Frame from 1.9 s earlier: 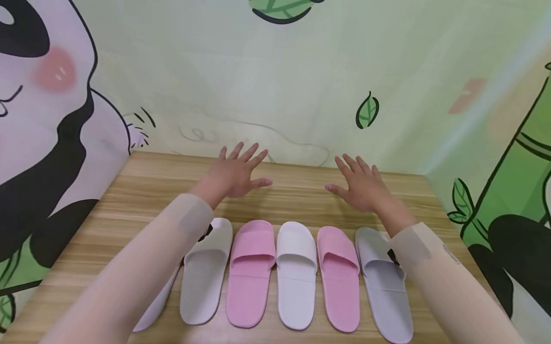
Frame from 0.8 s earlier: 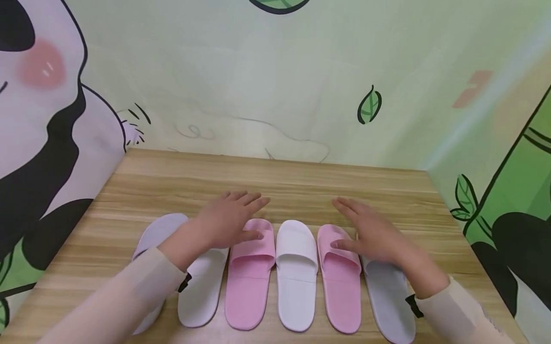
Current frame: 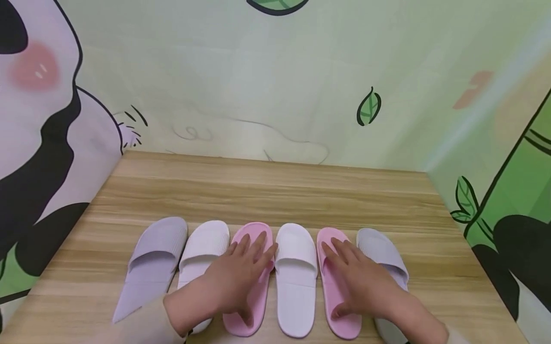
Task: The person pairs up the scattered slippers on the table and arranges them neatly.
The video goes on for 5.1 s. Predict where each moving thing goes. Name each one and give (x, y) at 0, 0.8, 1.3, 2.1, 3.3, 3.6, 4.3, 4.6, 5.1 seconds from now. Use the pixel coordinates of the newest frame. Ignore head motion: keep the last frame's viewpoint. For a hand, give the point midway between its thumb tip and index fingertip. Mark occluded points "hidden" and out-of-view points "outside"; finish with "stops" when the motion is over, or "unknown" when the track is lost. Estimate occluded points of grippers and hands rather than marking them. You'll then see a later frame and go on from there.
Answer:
pink slipper: (250, 277) (249, 272) (251, 262) (252, 245) (259, 219) (261, 215) (264, 205) (265, 202) (267, 197)
pink slipper: (340, 280) (339, 275) (338, 265) (335, 249) (330, 226) (328, 222) (326, 211) (325, 206) (322, 200)
left hand: (262, 274) (259, 276) (261, 264) (263, 249) (269, 221) (271, 217) (274, 207) (274, 203) (275, 198)
right hand: (320, 270) (320, 272) (319, 261) (317, 245) (312, 223) (311, 218) (309, 208) (307, 203) (306, 196)

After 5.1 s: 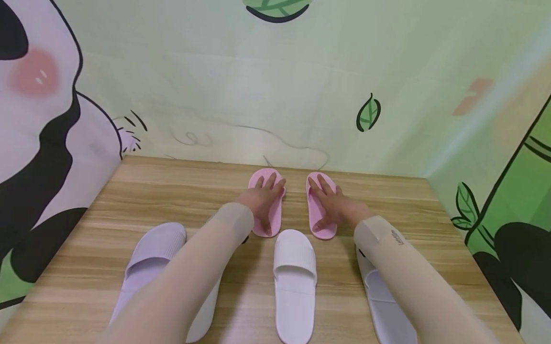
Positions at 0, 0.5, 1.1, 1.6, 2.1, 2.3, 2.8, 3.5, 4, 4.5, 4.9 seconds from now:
pink slipper: (322, 205) (321, 203) hidden hidden (309, 200) stops

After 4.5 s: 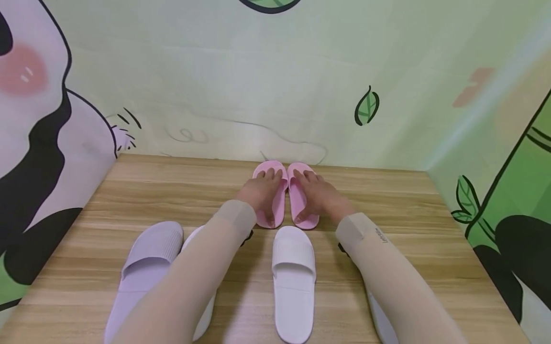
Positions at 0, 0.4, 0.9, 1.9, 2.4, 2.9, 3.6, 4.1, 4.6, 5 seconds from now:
white slipper: (294, 282) (294, 282) (294, 282) (294, 282) (294, 282) (293, 283) (290, 285) (282, 286) (276, 286) (268, 285)
left hand: (276, 195) (274, 194) (269, 191) (240, 217) (218, 251) (212, 264) unknown
right hand: (290, 193) (291, 192) (288, 189) (284, 216) (279, 249) (280, 258) (277, 260) (270, 261) (264, 261) (257, 261)

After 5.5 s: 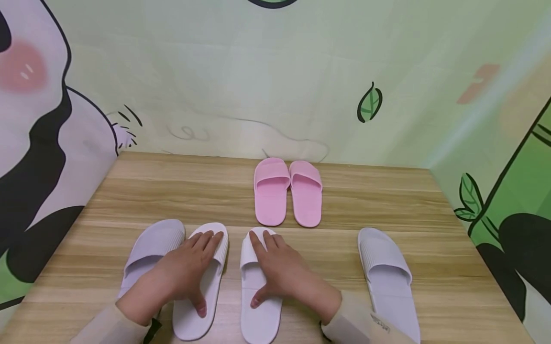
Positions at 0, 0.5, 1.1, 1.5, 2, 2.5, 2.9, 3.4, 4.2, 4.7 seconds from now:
white slipper: (201, 279) (201, 279) (198, 278) (196, 275) (191, 271) (188, 262) (188, 259) (188, 260) (187, 260) (188, 253)
white slipper: (262, 284) (254, 283) (246, 281) (241, 278) (236, 274) (233, 264) (232, 263) (231, 262) (232, 263) (232, 255)
left hand: (217, 264) (216, 263) (214, 262) (211, 259) (208, 254) (205, 247) (205, 244) (203, 247) (200, 260) (201, 252)
right hand: (251, 259) (244, 258) (236, 256) (233, 254) (228, 250) (225, 242) (225, 240) (224, 245) (222, 263) (222, 254)

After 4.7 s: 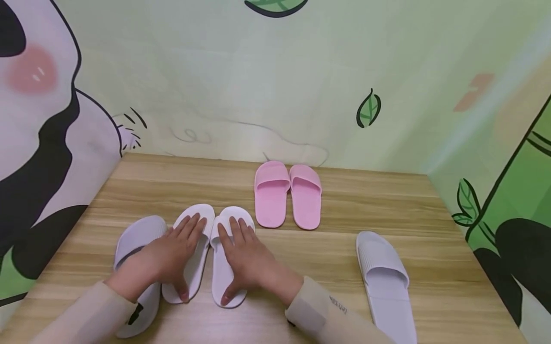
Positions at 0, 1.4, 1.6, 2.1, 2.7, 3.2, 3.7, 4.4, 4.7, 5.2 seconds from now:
white slipper: (189, 252) (190, 228) (190, 224) (191, 218) (193, 210) (196, 205) (199, 199) (201, 194) stops
white slipper: (232, 255) (229, 232) (230, 228) (230, 221) (231, 213) (232, 205) (233, 200) (234, 197) stops
left hand: (201, 252) (203, 227) (203, 224) (204, 218) (206, 209) (207, 204) (208, 199) (210, 193) stops
right hand: (222, 254) (221, 230) (221, 227) unknown

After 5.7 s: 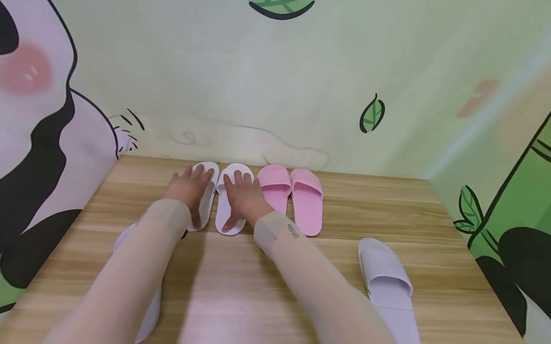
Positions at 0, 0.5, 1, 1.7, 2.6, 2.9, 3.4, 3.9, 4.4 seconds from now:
left hand: (209, 196) (209, 196) (208, 194) (220, 196) (204, 223) (187, 234) (166, 247) (163, 251) (164, 253)
right hand: (225, 199) (227, 198) (226, 198) (252, 197) (303, 214) (323, 224) (350, 247) (363, 264) (360, 266)

